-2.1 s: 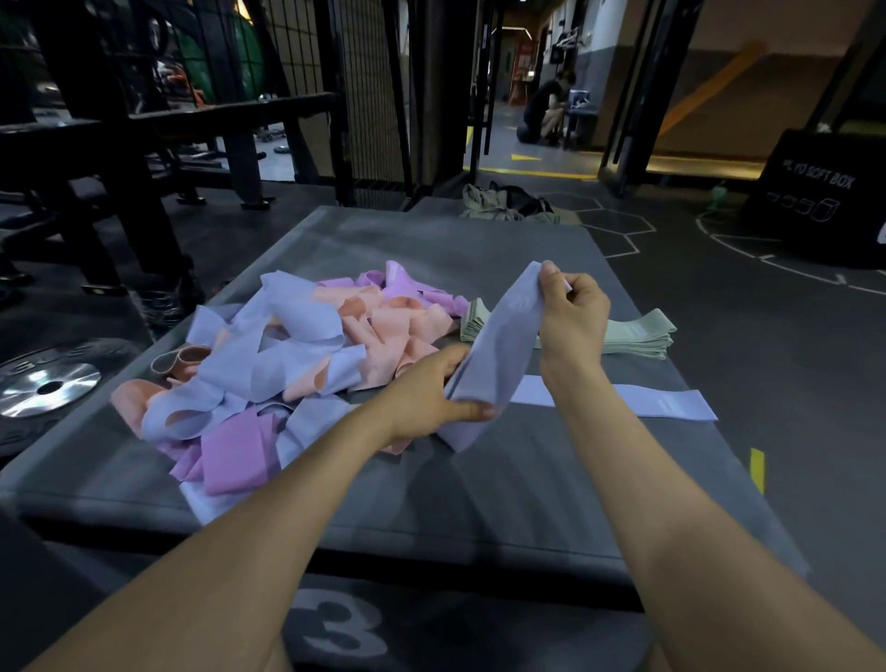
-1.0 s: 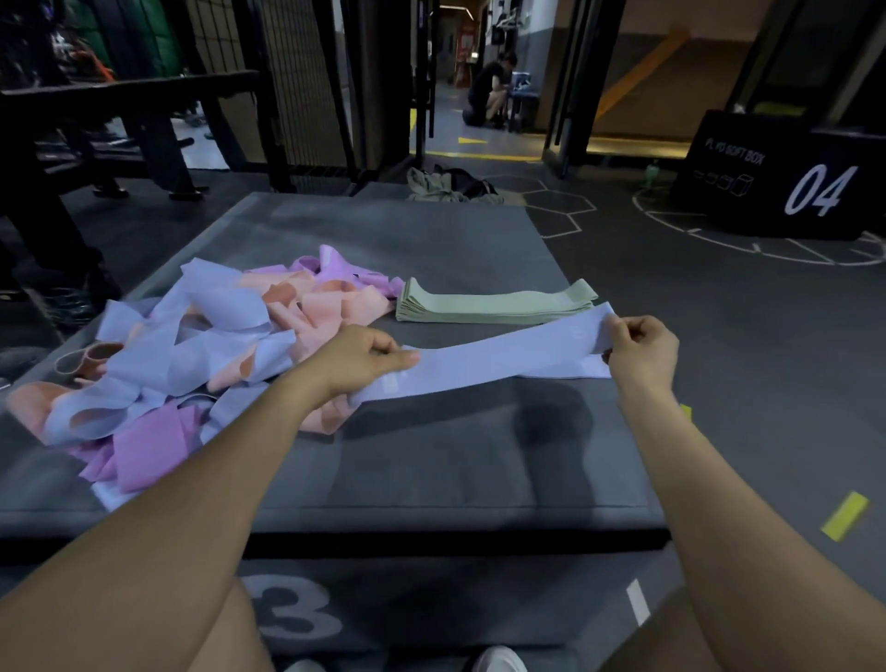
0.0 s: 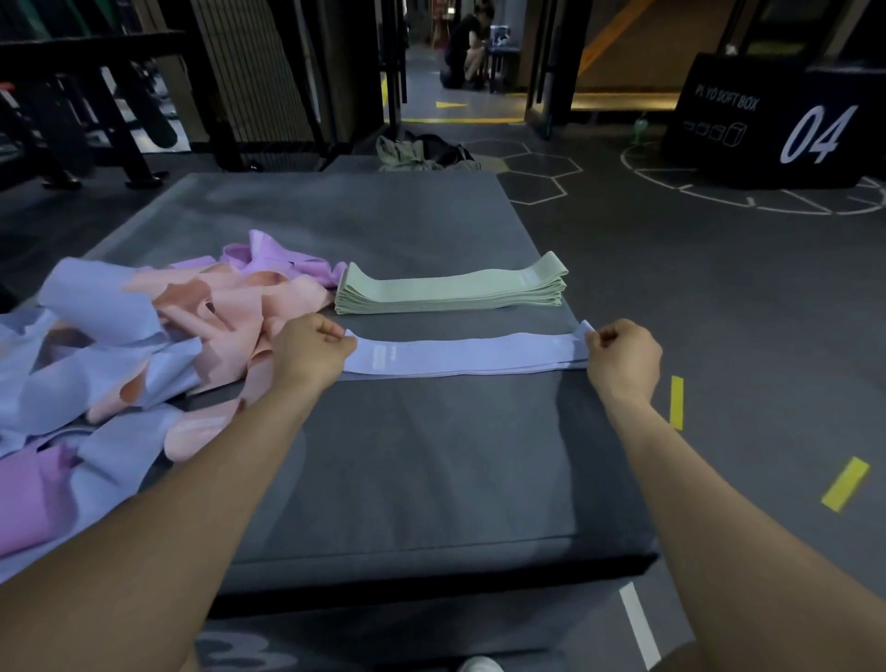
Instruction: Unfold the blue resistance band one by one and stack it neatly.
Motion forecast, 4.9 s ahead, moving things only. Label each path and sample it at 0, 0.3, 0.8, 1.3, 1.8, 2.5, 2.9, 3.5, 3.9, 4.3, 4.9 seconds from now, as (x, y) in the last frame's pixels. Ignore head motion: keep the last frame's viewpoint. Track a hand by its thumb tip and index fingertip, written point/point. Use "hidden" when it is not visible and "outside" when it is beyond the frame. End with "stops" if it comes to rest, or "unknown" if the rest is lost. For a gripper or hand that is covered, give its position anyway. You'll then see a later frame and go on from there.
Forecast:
blue resistance band: (159, 371) (159, 371) (159, 371) (159, 371) (159, 371) (159, 371) (140, 356) (230, 295) (223, 289) (198, 279) (234, 296)
left hand: (349, 335)/(343, 331) (343, 344)/(343, 336) (400, 362)/(391, 312) (415, 378)/(418, 324) (420, 362)/(425, 324) (118, 380)/(129, 343) (114, 381)/(104, 349) (39, 342)/(31, 324) (261, 332)/(221, 301) (186, 263)/(204, 292) (237, 300)/(210, 268)
right hand: (599, 330)/(599, 342) (597, 330)/(600, 341) (500, 365)/(504, 322) (510, 373)/(508, 323) (505, 366)/(501, 327) (203, 352)/(195, 317) (160, 345)/(157, 348) (258, 238)/(252, 244) (230, 268)/(242, 267) (206, 290)/(182, 258) (231, 207)/(224, 219)

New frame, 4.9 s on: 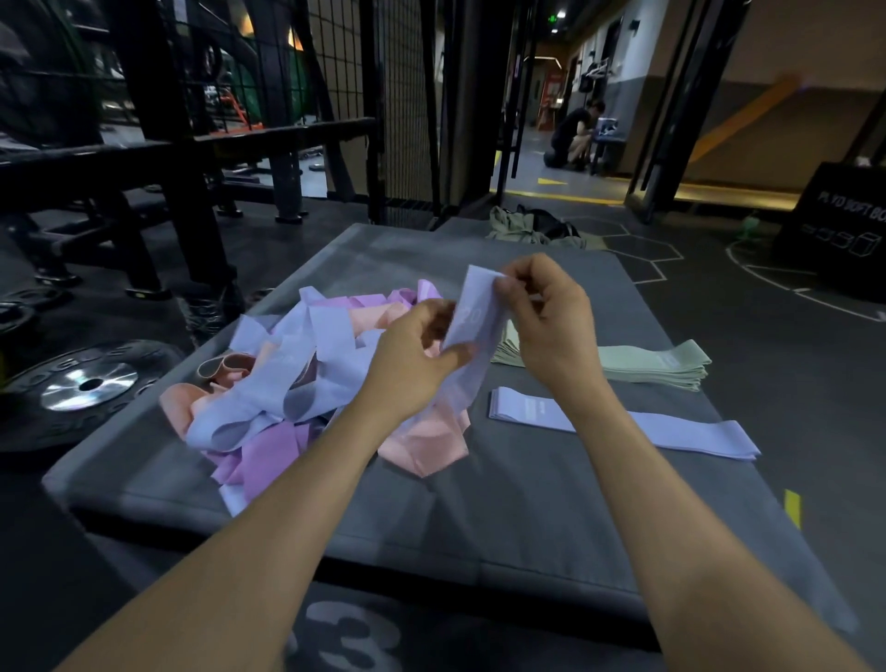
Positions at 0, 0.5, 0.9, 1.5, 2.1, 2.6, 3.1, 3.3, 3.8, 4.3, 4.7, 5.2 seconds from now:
blue resistance band: (471, 339) (498, 335) (508, 399) (523, 428) (499, 430) (493, 415) (564, 381) (583, 389) (606, 398) (598, 418) (601, 423) (579, 419)
pink resistance band: (429, 441) (429, 441) (441, 436) (423, 470) (380, 326) (366, 405) stops
left hand: (474, 343)/(468, 318) (422, 373)/(414, 384) (432, 389)/(442, 405) (460, 425)/(473, 410) (356, 326)/(352, 344) (458, 371)/(442, 353) (504, 415)/(484, 408) (511, 397)/(497, 396) (518, 364)/(511, 355) (509, 381)/(508, 370) (511, 392)/(511, 378) (519, 429)/(514, 381)
right hand: (500, 279)/(500, 288) (571, 282)/(565, 288) (576, 327)/(573, 335) (580, 361)/(568, 360) (559, 357)/(544, 357) (539, 349)/(527, 353) (668, 343)/(664, 344) (719, 381)/(720, 371) (772, 414)/(759, 410) (749, 435)/(736, 430) (755, 443)/(744, 430) (604, 439)/(607, 393)

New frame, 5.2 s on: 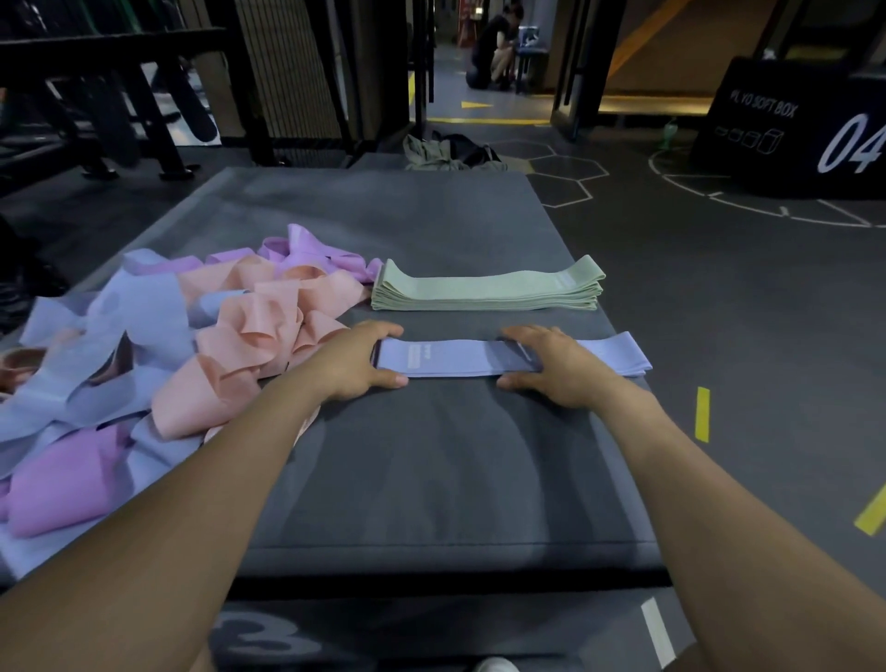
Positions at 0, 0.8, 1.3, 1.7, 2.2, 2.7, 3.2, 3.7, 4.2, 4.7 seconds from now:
blue resistance band: (482, 358) (476, 358) (515, 358) (514, 359) (533, 355) stops
blue resistance band: (145, 319) (145, 319) (145, 319) (145, 319) (145, 319) (145, 319) (122, 317) (214, 268) (211, 296) (64, 202)
left hand: (405, 382)/(400, 328) (395, 380)/(395, 326) (509, 368)/(503, 316) (508, 369)/(506, 327) (336, 333)/(343, 303) (76, 378)/(72, 332) (63, 332)/(49, 296) (189, 293)/(151, 256) (169, 277)/(156, 259) outside
right hand: (496, 378)/(500, 326) (486, 372)/(482, 334) (552, 380)/(552, 333) (550, 370)/(546, 332) (377, 337)/(366, 305) (166, 332)/(179, 310) (115, 242)/(101, 232) (230, 233)/(230, 241) (217, 240)/(216, 272) (27, 28)/(40, 59)

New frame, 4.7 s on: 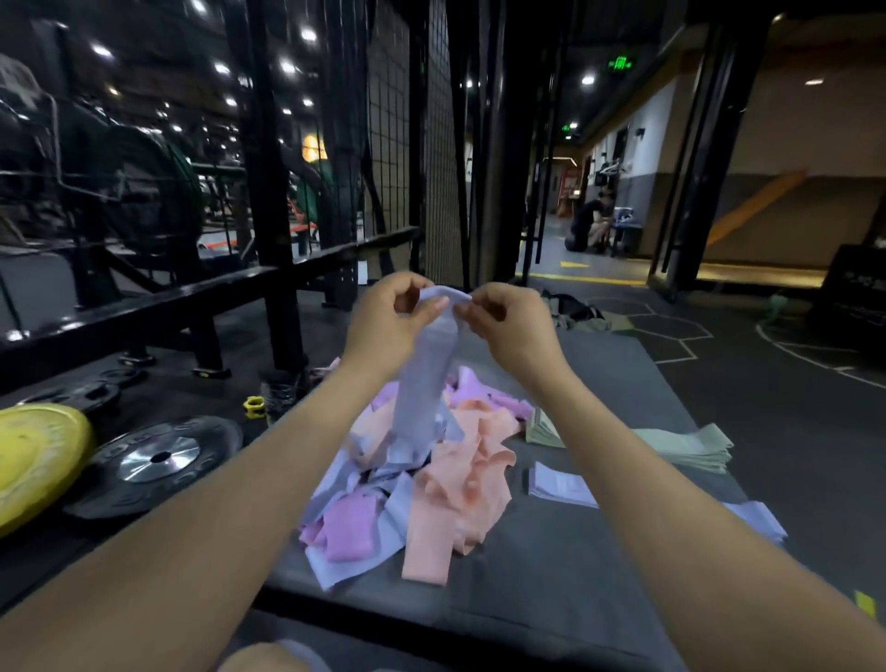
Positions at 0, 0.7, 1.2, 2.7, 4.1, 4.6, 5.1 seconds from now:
blue resistance band: (426, 367) (510, 374) (571, 445) (624, 497) (646, 500) stops
blue resistance band: hidden hidden (401, 445) (401, 445) (401, 445) (409, 419) (437, 374)
left hand: (446, 300)/(437, 301) (480, 296)/(483, 301) (482, 401)/(486, 393) (561, 505)/(549, 450) (372, 446)/(378, 419) (386, 428)/(384, 404) (441, 416)/(424, 392)
right hand: (460, 305)/(461, 316) (509, 432)/(512, 426) (673, 507)/(691, 515) (632, 514)/(632, 466) (435, 423)/(431, 398) (433, 395)/(428, 401) (462, 368)/(458, 372)

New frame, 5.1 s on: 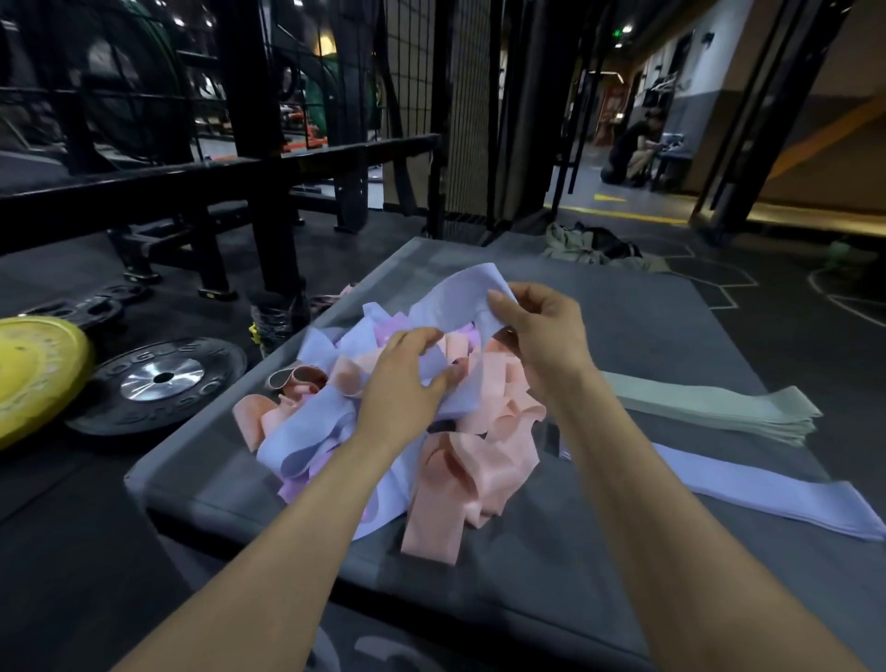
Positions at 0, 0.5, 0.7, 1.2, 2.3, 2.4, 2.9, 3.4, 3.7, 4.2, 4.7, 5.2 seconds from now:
blue resistance band: (457, 305) (489, 334) (483, 346) (465, 379) (606, 320) (627, 332) (682, 396) (680, 457) (673, 471) (663, 472) (653, 475) (680, 484)
left hand: (460, 359)/(439, 327) (448, 364)/(449, 359) (420, 349)/(428, 345) (427, 347)/(451, 328) (596, 325)/(568, 342) (626, 351)/(605, 360) (599, 419)/(570, 424) (582, 413)/(576, 399) (579, 421)/(574, 407) (630, 450)/(625, 405) (638, 480)/(646, 434) (690, 493)/(684, 450)
right hand: (490, 299)/(486, 303) (506, 316)/(499, 306) (523, 354)/(522, 350) (491, 334)/(490, 313) (761, 214)/(752, 220) (797, 232)/(786, 237) (885, 375)/(873, 368) outside/(878, 478) outside/(875, 493) (766, 477)/(771, 430) (724, 503)/(704, 446) (784, 517)/(772, 463)

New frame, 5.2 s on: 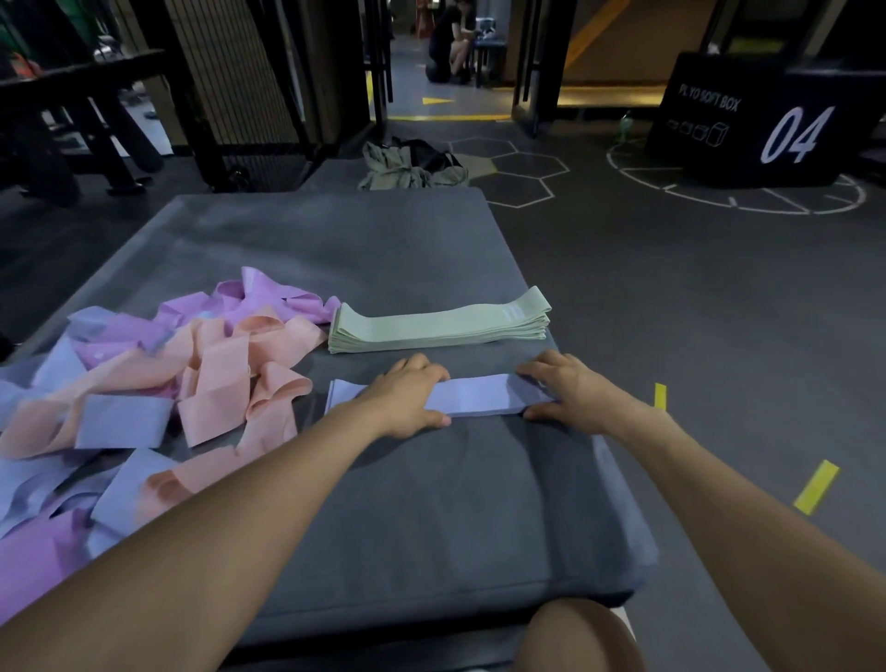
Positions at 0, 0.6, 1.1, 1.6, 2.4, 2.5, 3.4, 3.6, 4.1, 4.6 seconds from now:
blue resistance band: (473, 395) (502, 383) stops
blue resistance band: (125, 421) (125, 421) (125, 421) (96, 407) (51, 339) (68, 341) (129, 343) (167, 338) (358, 322) (435, 351)
left hand: (450, 416)/(448, 375) (322, 421)/(329, 378) (57, 457)/(67, 411) (44, 433)/(43, 388) outside/(4, 292) outside/(26, 273) (93, 211)/(109, 177) (195, 244)/(194, 209) (282, 378)/(242, 384) (304, 364)/(297, 370)
right hand: (521, 411)/(515, 364) (376, 402)/(376, 361) (136, 438)/(145, 411) (101, 386)/(88, 388) (68, 214)/(61, 214) (65, 205)/(59, 206) (160, 186)/(145, 194) (199, 173)/(192, 191) (482, 238)/(471, 249) (571, 312)/(563, 320)

